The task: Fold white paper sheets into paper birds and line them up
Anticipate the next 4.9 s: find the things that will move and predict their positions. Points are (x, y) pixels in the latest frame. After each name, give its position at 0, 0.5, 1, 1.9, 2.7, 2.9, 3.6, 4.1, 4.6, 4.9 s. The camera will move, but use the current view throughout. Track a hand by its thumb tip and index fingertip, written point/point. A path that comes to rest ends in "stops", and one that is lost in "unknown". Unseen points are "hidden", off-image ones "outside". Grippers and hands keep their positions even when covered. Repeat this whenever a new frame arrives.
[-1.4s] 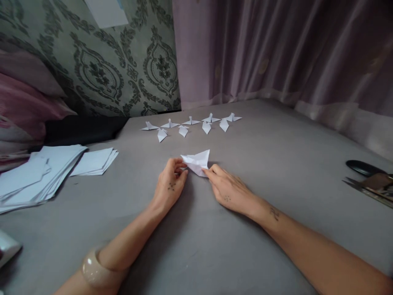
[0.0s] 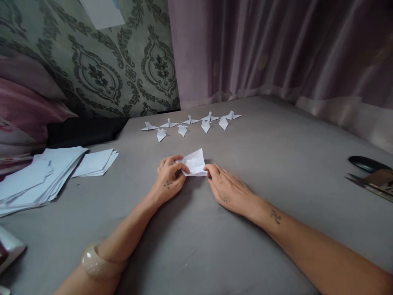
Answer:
left hand: (181, 174)/(189, 174) (178, 169)/(184, 167) (188, 170)/(191, 164) (192, 181)/(209, 174) (195, 180)/(194, 183) (193, 177)/(193, 181) (195, 179)/(192, 180) (195, 177)/(192, 179) (186, 178)/(184, 164) (187, 177)/(185, 174)
right hand: (215, 180)/(205, 175) (214, 181)/(203, 177) (214, 183)/(199, 178) (219, 170)/(214, 172) (210, 178)/(209, 180) (211, 174)/(212, 180) (220, 180)/(211, 178) (216, 176)/(213, 178) (217, 183)/(206, 184) (216, 184)/(203, 181)

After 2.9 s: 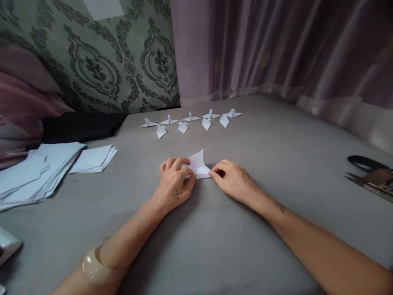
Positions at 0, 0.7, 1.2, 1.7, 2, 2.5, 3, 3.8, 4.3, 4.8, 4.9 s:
left hand: (194, 175)/(193, 179) (195, 177)/(193, 177) (195, 174)/(193, 176) (187, 176)/(184, 161) (187, 174)/(185, 171) (197, 178)/(204, 176) (192, 184)/(207, 177) (192, 175)/(196, 171) (188, 171)/(193, 164) (187, 165)/(190, 164) (186, 162)/(187, 158)
right hand: (212, 171)/(212, 177) (221, 177)/(211, 176) (217, 174)/(214, 176) (218, 180)/(207, 181) (216, 181)/(203, 179) (219, 183)/(203, 185) (228, 176)/(218, 183) (215, 177)/(209, 172) (213, 168)/(207, 164) (204, 177)/(203, 162) (205, 176)/(204, 160)

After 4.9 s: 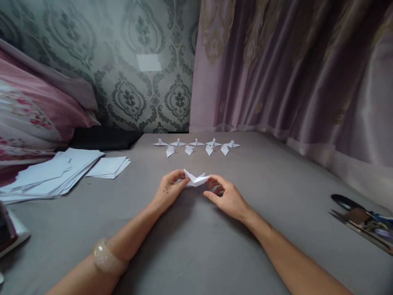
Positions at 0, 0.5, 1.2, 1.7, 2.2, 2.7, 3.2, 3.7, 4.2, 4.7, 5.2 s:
partly folded white origami paper: (196, 179) (199, 182) (197, 185) (194, 189) (201, 184) (201, 185) (201, 187) (202, 184) (202, 194) (203, 194) (204, 200)
left hand: (190, 179)/(191, 176) (194, 181)/(188, 174) (191, 179)/(185, 175) (190, 181)/(184, 176) (194, 180)/(192, 176) (199, 187)/(200, 184) (199, 189)/(200, 188) (195, 186)/(199, 186) (198, 188)/(196, 191) (203, 190)/(200, 191) (205, 192)/(204, 188)
right hand: (205, 193)/(205, 179) (208, 188)/(206, 188) (202, 192)/(199, 194) (202, 191)/(201, 183) (213, 181)/(211, 177) (207, 187)/(204, 184) (206, 190)/(202, 186) (209, 188)/(205, 187) (210, 189)/(210, 188) (206, 190)/(207, 194) (204, 192)/(206, 187)

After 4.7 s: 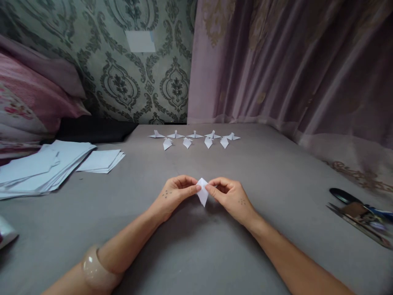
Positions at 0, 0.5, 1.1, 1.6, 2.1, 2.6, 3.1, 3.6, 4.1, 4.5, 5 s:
partly folded white origami paper: (203, 191) (203, 196) (174, 155) (174, 156) (183, 161) (188, 164) (188, 165) (189, 165) (187, 168) (189, 171) (190, 174)
left hand: (202, 186)/(199, 187) (205, 189)/(203, 184) (176, 163)/(170, 164) (174, 165)/(172, 165) (181, 166)/(182, 165) (187, 171)/(184, 167) (187, 172)/(184, 169) (188, 174)/(187, 172) stops
right hand: (206, 186)/(207, 190) (204, 189)/(205, 183) (202, 184)/(204, 180) (168, 158)/(172, 158) (180, 165)/(181, 163) (192, 169)/(194, 167) (192, 171)/(192, 168) (192, 171)/(191, 170) (191, 173)/(190, 172) (193, 173)/(191, 173) (194, 172)/(192, 169)

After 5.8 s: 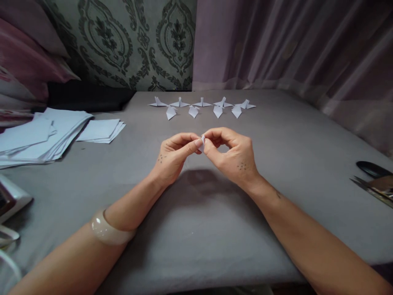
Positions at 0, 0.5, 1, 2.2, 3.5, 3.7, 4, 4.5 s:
left hand: (201, 143)/(201, 141) (202, 142)/(198, 141) (203, 143)/(204, 142) (194, 133)/(199, 151) (207, 147)/(202, 153) (207, 150)/(200, 156) (200, 143)/(196, 149) (206, 147)/(205, 149)
right hand: (207, 142)/(203, 142) (207, 140)/(203, 142) (208, 140)/(205, 143) (202, 139)/(200, 145) (202, 132)/(201, 133) (211, 111)/(212, 116) (206, 131)/(204, 141) (208, 147)/(206, 146)

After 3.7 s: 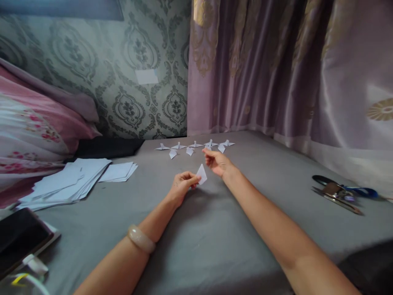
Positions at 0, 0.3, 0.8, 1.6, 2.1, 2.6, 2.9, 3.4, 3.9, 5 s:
partly folded white origami paper: (201, 175) (196, 169) (202, 171) (206, 185) (205, 184) (206, 183) (205, 183) (205, 183) (207, 182) (210, 186)
left hand: (202, 176)/(199, 181) (198, 172)/(195, 177) (201, 174)/(201, 177) (197, 186)/(203, 184) (202, 180)/(202, 183) (202, 180)/(201, 182) (202, 181)/(200, 183) (197, 186)/(204, 188) (213, 191)/(203, 191) (210, 180)/(208, 180)
right hand: (202, 151)/(203, 154) (200, 164)/(200, 171) (203, 174)/(202, 175) (216, 185)/(208, 184) (212, 180)/(210, 185) (210, 180)/(211, 185) (210, 180)/(213, 185) (215, 184)/(205, 185) (222, 184)/(213, 187) (213, 180)/(212, 178)

